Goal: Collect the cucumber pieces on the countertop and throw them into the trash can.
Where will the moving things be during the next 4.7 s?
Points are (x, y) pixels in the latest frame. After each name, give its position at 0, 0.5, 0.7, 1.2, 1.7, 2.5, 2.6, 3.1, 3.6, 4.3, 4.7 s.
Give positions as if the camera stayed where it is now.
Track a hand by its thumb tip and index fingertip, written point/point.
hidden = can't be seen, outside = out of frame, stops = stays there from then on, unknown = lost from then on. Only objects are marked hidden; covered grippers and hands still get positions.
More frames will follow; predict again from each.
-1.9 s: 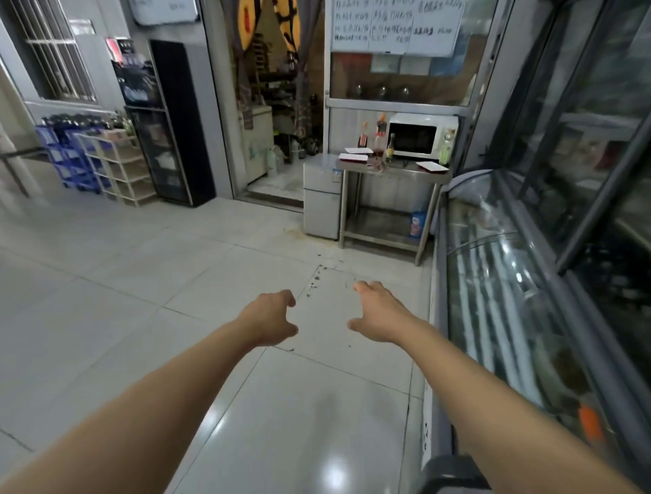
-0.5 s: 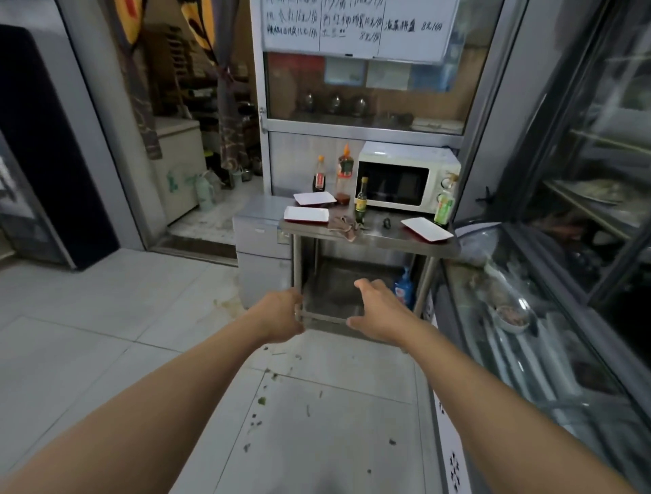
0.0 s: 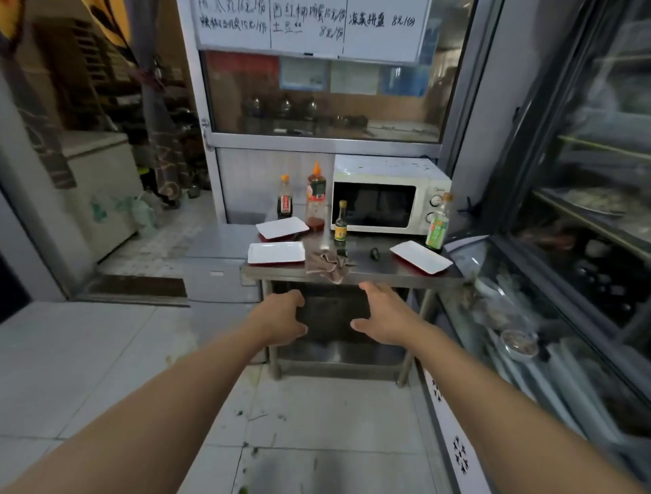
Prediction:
dark green cucumber piece: hidden (297, 237) (297, 237) (297, 237) (297, 237) (306, 237) (307, 236) (323, 240) (350, 244) (376, 252) (371, 254)
dark green cucumber piece: (342, 253) (342, 253) (342, 253) (342, 253) (342, 253) (342, 253) (342, 252) (345, 255) (374, 251) (393, 257) (391, 257)
left hand: (308, 325)/(305, 304) (305, 261)/(300, 250) (308, 248)/(303, 239) (307, 232)/(301, 227) (301, 235)/(295, 232) (303, 235)/(303, 231) (308, 236)/(306, 231) (321, 239)/(324, 234) (348, 243)/(351, 239) (370, 250)/(379, 248) (369, 254)/(375, 251)
right hand: (349, 320)/(359, 278) (337, 255)/(344, 236) (338, 245)/(344, 230) (334, 235)/(341, 225) (335, 241)/(342, 233) (337, 250)/(343, 243) (338, 249)/(343, 242) (344, 254)/(345, 249) (373, 249)/(377, 247) (391, 255)/(395, 252) (389, 256)/(393, 253)

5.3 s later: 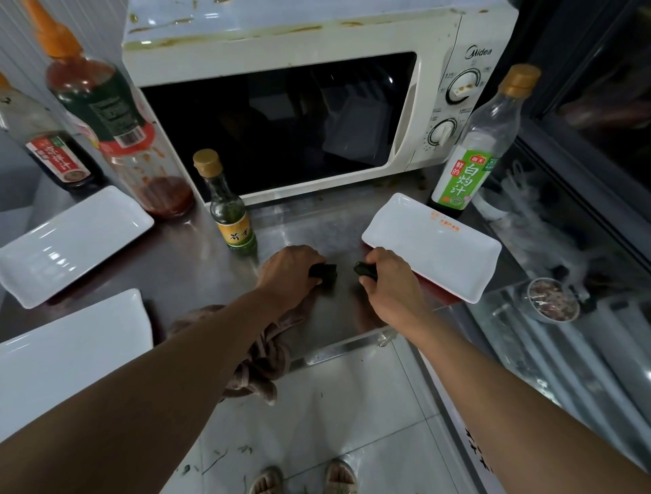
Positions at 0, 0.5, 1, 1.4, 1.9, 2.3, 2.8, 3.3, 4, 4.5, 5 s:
dark green cucumber piece: (366, 270) (362, 267) (359, 222) (373, 175) (436, 307) outside hidden hidden hidden hidden hidden
dark green cucumber piece: (329, 275) (312, 263) (284, 228) (278, 191) (298, 326) outside hidden hidden hidden hidden hidden
left hand: (319, 276)/(325, 256) (311, 272)/(313, 259) (284, 239)/(281, 236) (282, 202)/(283, 183) (307, 320)/(303, 302) outside unknown
right hand: (363, 274)/(368, 260) (357, 270)/(361, 257) (354, 226)/(359, 214) (366, 181)/(372, 165) (423, 308)/(432, 278) outside unknown

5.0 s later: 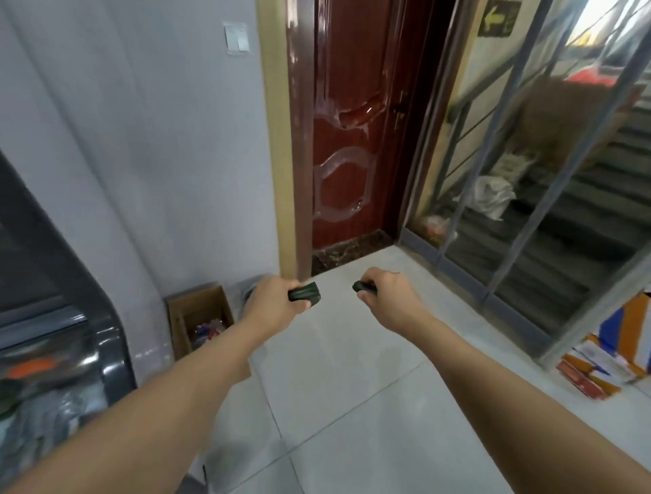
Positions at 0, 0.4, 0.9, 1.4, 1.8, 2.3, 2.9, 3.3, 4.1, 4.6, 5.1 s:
dark green cucumber piece: (364, 287) (350, 230) (321, 192) (298, 185) (281, 205) (272, 240) (269, 289) (268, 298) hidden hidden hidden
dark green cucumber piece: (304, 293) (312, 240) (295, 203) (284, 203) (267, 220) (263, 251) (262, 296) (261, 304) hidden hidden hidden
left hand: (308, 301)/(308, 296) (316, 244)/(313, 243) (299, 206)/(296, 207) (287, 207)/(289, 206) (270, 222)/(270, 223) (266, 250)/(264, 252) (264, 295)/(261, 298) (263, 303)/(261, 305) (257, 257)/(250, 258) (254, 208)/(250, 210) (253, 201)/(242, 202)
right hand: (361, 288)/(365, 285) (347, 230)/(349, 230) (320, 192)/(321, 193) (298, 185)/(299, 186) (281, 204)/(277, 205) (272, 240)/(268, 240) (268, 290)/(265, 289) (267, 297)/(265, 296) (271, 251)/(260, 249) (271, 207)/(259, 205) (267, 196)/(246, 193)

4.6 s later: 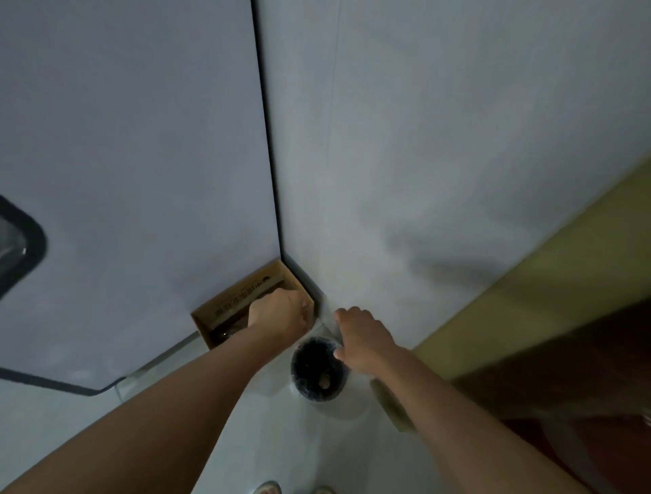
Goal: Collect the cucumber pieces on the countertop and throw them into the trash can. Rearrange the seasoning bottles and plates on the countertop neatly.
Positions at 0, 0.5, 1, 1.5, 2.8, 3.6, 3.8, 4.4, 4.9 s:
left hand: (303, 314)/(306, 306) (209, 325)/(208, 300) outside outside outside outside outside outside outside
right hand: (334, 345)/(337, 316) (247, 348)/(247, 295) outside outside outside outside outside outside outside

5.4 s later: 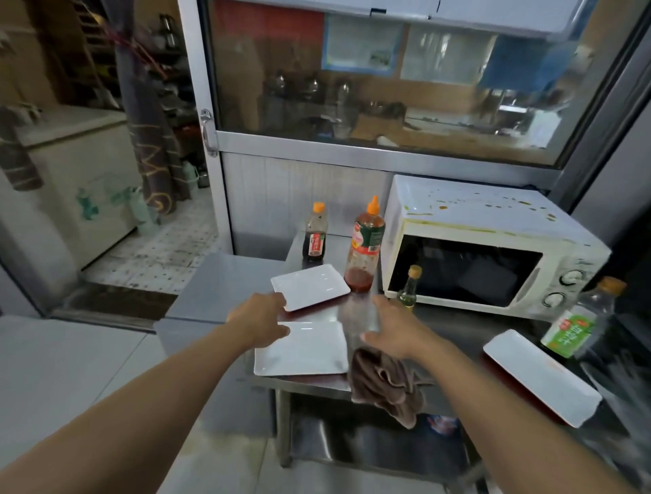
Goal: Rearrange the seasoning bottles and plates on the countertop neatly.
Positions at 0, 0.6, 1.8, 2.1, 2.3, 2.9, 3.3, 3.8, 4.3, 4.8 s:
tall red sauce bottle with orange nozzle: (365, 250) (365, 250) (363, 244) (364, 232) (365, 215) (367, 208) stops
small dark sauce bottle with orange cap and red label: (315, 235) (315, 235) (315, 235) (315, 235) (315, 235) (315, 235) (318, 235) (317, 234) (318, 235) (328, 224)
left hand: (289, 327)/(283, 301) (289, 279)/(285, 260) (304, 242)/(301, 230) (310, 241)/(303, 223) (315, 239)/(309, 222) (316, 246)/(310, 228) (317, 247)/(313, 230) (316, 246)/(312, 232) (316, 244)/(312, 233) (325, 235)/(324, 224)
right hand: (361, 333)/(370, 304) (355, 256)/(370, 236) (347, 237)/(381, 232) (350, 225)/(379, 220) (351, 210)/(382, 205) (356, 204)/(380, 200) (358, 205)/(383, 200) (361, 211)/(384, 204) (361, 219)/(380, 211) (358, 219)/(380, 208)

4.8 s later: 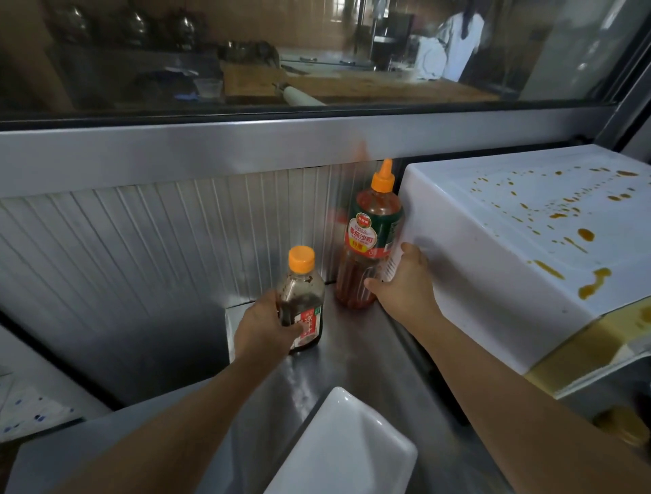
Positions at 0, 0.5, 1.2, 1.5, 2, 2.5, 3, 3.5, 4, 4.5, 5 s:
small dark sauce bottle with orange cap and red label: (301, 301) (316, 267) (323, 267) (327, 271) (327, 271) (327, 271) (327, 271) (322, 265) (324, 262) (324, 267) (324, 267)
left hand: (302, 325)/(288, 297) (318, 288)/(305, 266) (322, 280)/(304, 251) (338, 237)/(318, 197) (377, 226)/(371, 180) (384, 222)/(358, 186) (334, 259)/(303, 225) (315, 282)/(302, 264) (321, 282)/(304, 262) (321, 315)/(299, 274) (363, 391)/(356, 334)
right hand: (365, 277)/(398, 240) (362, 283)/(391, 246) (366, 276)/(390, 235) (379, 267)/(394, 229) (393, 282)/(383, 239) (389, 263)/(392, 224) (393, 296)/(394, 262) (385, 308)/(388, 269) (382, 309)/(387, 266) (383, 328)/(396, 273) (468, 470)/(475, 382)

